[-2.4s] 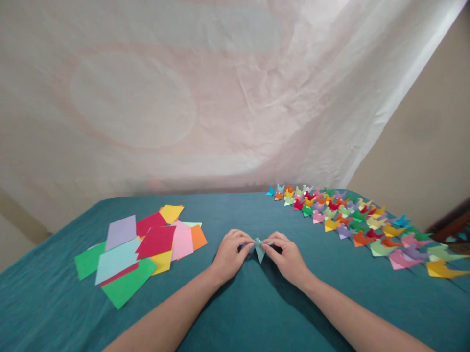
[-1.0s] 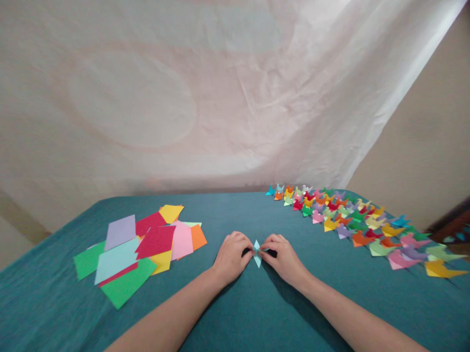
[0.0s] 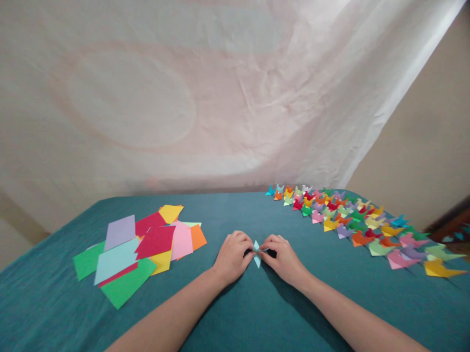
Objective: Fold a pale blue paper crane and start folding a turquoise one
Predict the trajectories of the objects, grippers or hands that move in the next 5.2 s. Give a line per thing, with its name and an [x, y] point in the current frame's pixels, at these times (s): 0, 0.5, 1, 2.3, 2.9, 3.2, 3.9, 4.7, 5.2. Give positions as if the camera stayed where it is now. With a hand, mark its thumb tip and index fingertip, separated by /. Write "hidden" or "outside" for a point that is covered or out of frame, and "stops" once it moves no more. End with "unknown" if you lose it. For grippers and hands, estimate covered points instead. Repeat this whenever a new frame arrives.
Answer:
pale blue paper crane: [257, 253] [256, 254] [256, 254] [256, 252] [256, 251] [256, 253] [255, 246] [257, 246] [256, 242]
left hand: [255, 254]/[256, 254] [254, 253]/[255, 253] [254, 253]/[255, 252] [244, 252]/[251, 244] [256, 256]/[256, 255] [256, 258]/[257, 255] [255, 251]/[253, 253] [255, 252]/[254, 255] [254, 247]/[255, 250]

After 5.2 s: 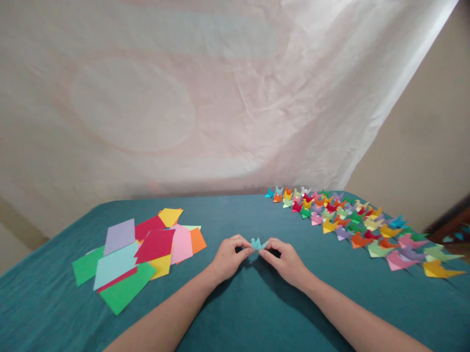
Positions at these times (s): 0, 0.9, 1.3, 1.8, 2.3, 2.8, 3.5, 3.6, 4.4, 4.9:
pale blue paper crane: [256, 244] [256, 245] [257, 251] [258, 256] stops
left hand: [254, 250]/[255, 253] [252, 246]/[252, 249] [253, 252]/[254, 254] [253, 257]/[257, 255] stops
right hand: [261, 251]/[263, 258] [266, 245]/[262, 245] [262, 251]/[261, 250] [260, 257]/[257, 256] [259, 265]/[254, 246] [259, 259]/[254, 245] [262, 259]/[256, 241] [264, 257]/[259, 242] [263, 259]/[258, 250] [261, 262]/[257, 248]

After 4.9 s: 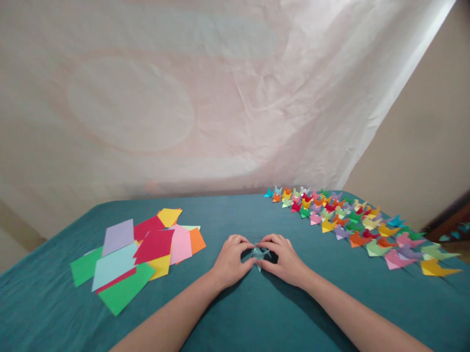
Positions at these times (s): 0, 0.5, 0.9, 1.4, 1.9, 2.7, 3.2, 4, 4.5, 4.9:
pale blue paper crane: [258, 255] [259, 256] [258, 255] [257, 255] [257, 256] [258, 256] [257, 254] [258, 256] [301, 249] [386, 252]
left hand: [255, 259]/[259, 249] [255, 259]/[259, 250] [254, 258]/[258, 253] [254, 257]/[256, 257] [254, 256]/[255, 257] [253, 256]/[255, 256] [243, 256]/[257, 245] [238, 252]/[250, 242] stops
right hand: [260, 262]/[256, 248] [258, 266]/[254, 247] [261, 259]/[258, 251] [261, 256]/[260, 258] [261, 256]/[260, 258] [259, 261]/[253, 247] [262, 255]/[261, 248] [268, 256]/[265, 254] [313, 250]/[310, 251] [405, 258]/[400, 262]

